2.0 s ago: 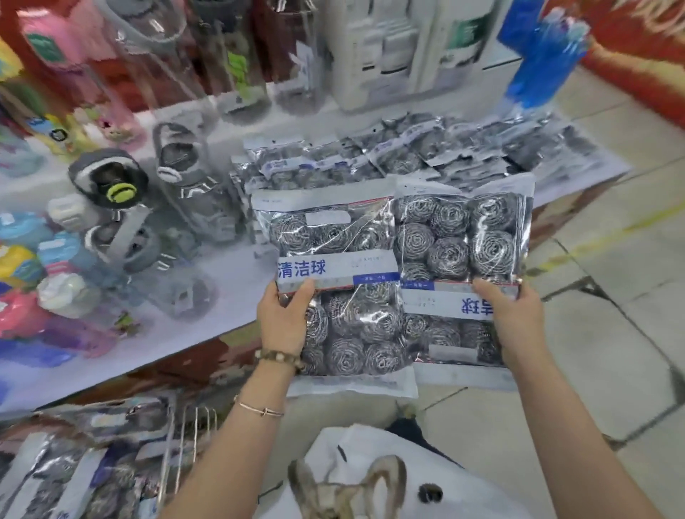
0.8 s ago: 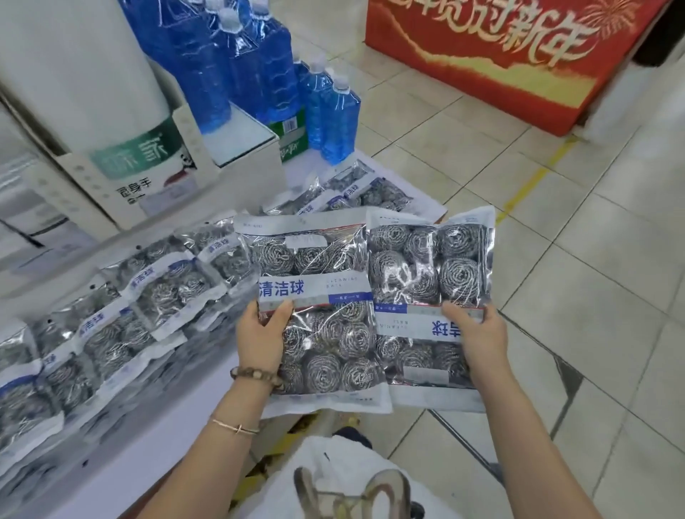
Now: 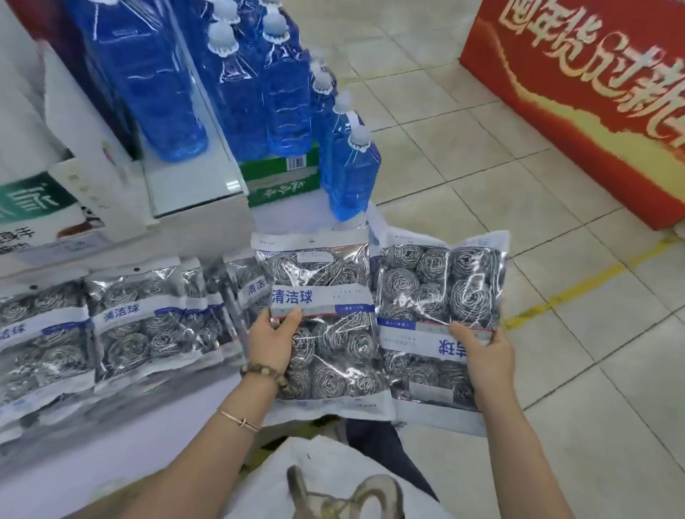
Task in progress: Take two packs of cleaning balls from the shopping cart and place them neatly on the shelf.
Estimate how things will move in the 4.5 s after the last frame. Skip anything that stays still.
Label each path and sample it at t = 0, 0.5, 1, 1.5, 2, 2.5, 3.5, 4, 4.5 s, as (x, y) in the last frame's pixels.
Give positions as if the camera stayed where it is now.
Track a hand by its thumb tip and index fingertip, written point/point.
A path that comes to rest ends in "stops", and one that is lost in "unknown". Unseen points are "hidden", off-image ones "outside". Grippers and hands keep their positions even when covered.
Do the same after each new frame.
pack of steel cleaning balls: (323, 321) (357, 265) stops
pack of steel cleaning balls: (439, 324) (478, 264) (451, 247) (436, 249) (396, 243) (334, 265) (273, 300) (264, 303) (264, 303)
left hand: (300, 305)/(290, 298) (345, 250)/(326, 256) (355, 265)/(323, 243) (382, 284)/(355, 253) (369, 222)/(355, 181) (336, 248)/(315, 239) (275, 299)/(242, 283) (335, 312)/(324, 289) (326, 315)/(317, 289)
right hand: (448, 323)/(465, 319) (480, 249)/(498, 248) (454, 232)/(470, 231) (443, 238)/(450, 234) (402, 229)/(412, 220) (362, 218)/(357, 185) (299, 305)/(314, 278) (335, 297)/(335, 274) (331, 302)/(332, 277)

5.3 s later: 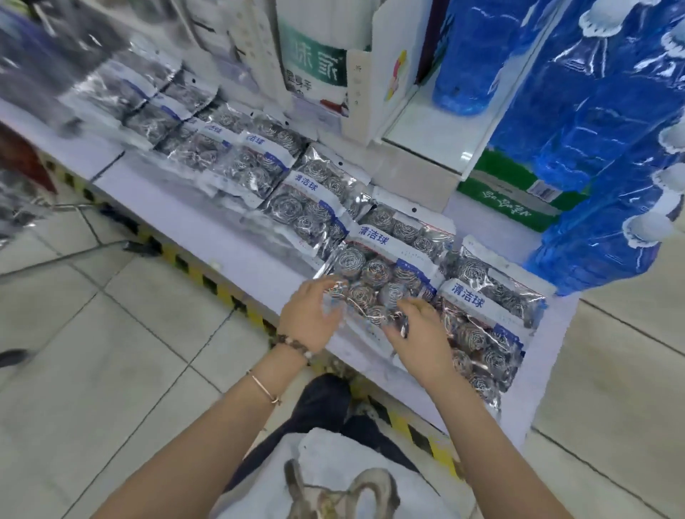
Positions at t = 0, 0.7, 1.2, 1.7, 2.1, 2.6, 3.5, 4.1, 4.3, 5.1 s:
left hand: (338, 304)/(335, 280) (54, 338)/(44, 320) outside outside outside outside outside outside outside outside
right hand: (386, 320)/(393, 299) (104, 309)/(108, 286) (14, 264)/(21, 246) outside outside outside outside outside outside outside

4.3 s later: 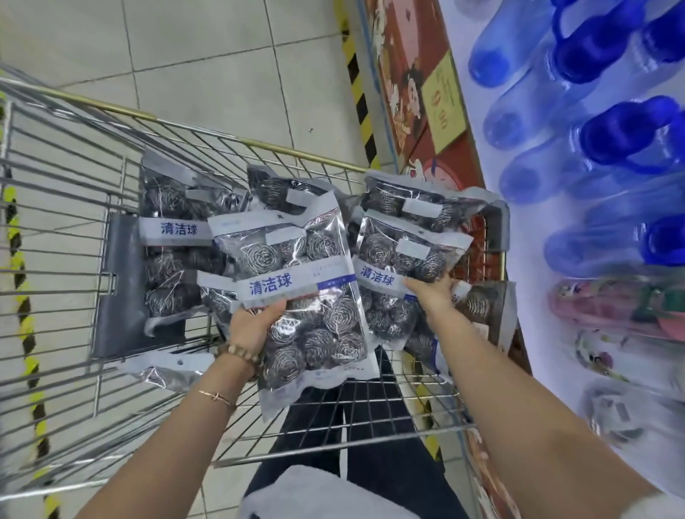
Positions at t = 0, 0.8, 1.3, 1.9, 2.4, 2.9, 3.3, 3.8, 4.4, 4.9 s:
pack of steel cleaning balls: (298, 300) (286, 311) (287, 312) (321, 330) (481, 516) outside outside outside outside outside
pack of steel cleaning balls: (398, 278) (384, 277) (409, 286) (494, 419) outside outside outside outside outside outside
left hand: (287, 298)/(277, 295) (279, 310)/(268, 307) (270, 317)/(265, 306) (299, 332)/(292, 316) outside/(509, 503) outside outside outside outside outside
right hand: (400, 279)/(439, 277) (379, 296)/(396, 301) (419, 289)/(429, 282) (528, 436)/(544, 424) outside outside outside outside outside outside

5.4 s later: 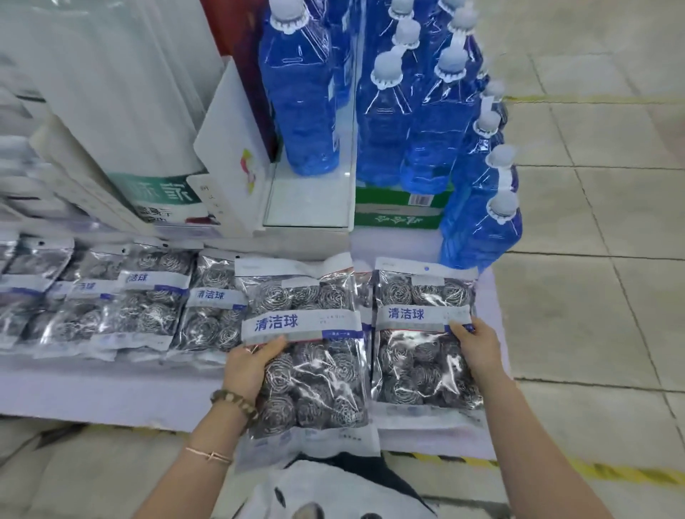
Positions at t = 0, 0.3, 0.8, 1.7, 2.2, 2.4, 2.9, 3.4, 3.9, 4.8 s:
pack of steel cleaning balls: (305, 358) (322, 337) (320, 328) (323, 329) (323, 329) (323, 329) (323, 329) hidden hidden hidden
left hand: (288, 335)/(280, 337) (310, 316)/(302, 319) (314, 320)/(282, 289) (367, 359)/(358, 314) (339, 357)/(337, 331) (291, 382)/(289, 360) (144, 514)/(137, 494) outside outside outside
right hand: (450, 324)/(449, 324) (437, 333)/(452, 324) (434, 346)/(464, 320) (383, 347)/(402, 317) (381, 345)/(385, 317) (339, 360)/(337, 328) (212, 457)/(196, 427) outside outside outside

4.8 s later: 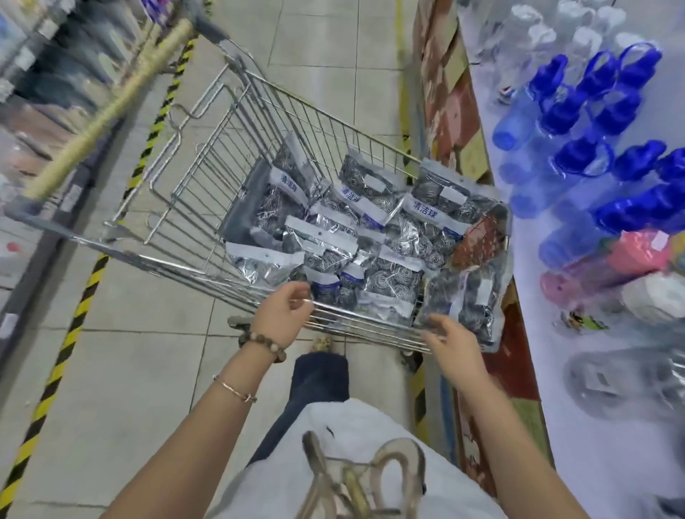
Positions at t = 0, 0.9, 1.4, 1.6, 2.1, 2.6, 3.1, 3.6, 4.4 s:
pack of steel cleaning balls: (330, 287) (322, 262) (353, 168) (374, 189) (362, 205) (343, 196) (276, 202) (250, 209) (262, 206)
pack of steel cleaning balls: (318, 248) (318, 248) hidden hidden hidden hidden (336, 245) (327, 273) (348, 242)
left hand: (312, 300)/(311, 285) (299, 255)/(297, 254) (346, 158)/(342, 157) (361, 144)/(372, 136) (330, 162)/(339, 187) (332, 196)/(302, 205) (267, 208)/(251, 211) (238, 216)/(224, 217) (249, 209)/(237, 211)
right hand: (423, 332)/(427, 314) (361, 240)/(363, 232) (372, 179)/(374, 187) (357, 168)/(351, 178) (397, 175)/(396, 194) (376, 176)/(376, 191) (347, 228)/(348, 246) (310, 267)/(341, 275) (350, 228)/(357, 234)

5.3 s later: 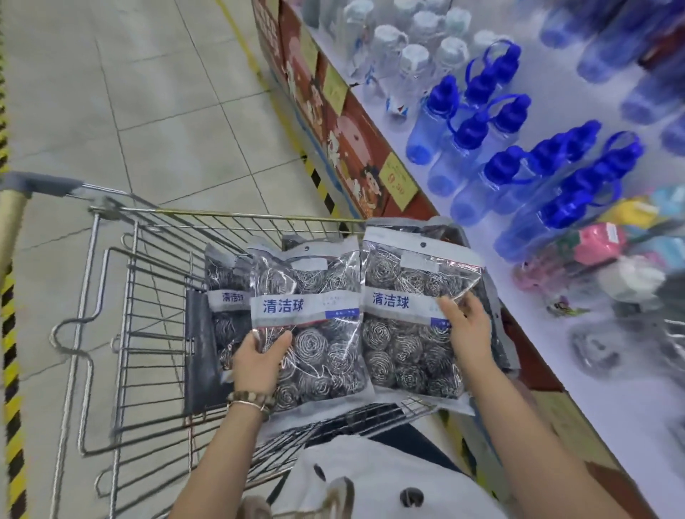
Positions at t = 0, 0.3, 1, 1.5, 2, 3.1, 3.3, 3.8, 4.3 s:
pack of steel cleaning balls: (308, 330) (347, 327) (522, 411) outside outside outside outside outside outside
pack of steel cleaning balls: (415, 319) (468, 347) outside outside outside hidden hidden outside outside
left hand: (290, 332)/(273, 344) (325, 321)/(309, 333) (502, 383)/(501, 382) outside outside outside outside outside outside
right hand: (440, 293)/(445, 291) (507, 323)/(505, 337) outside outside outside unknown

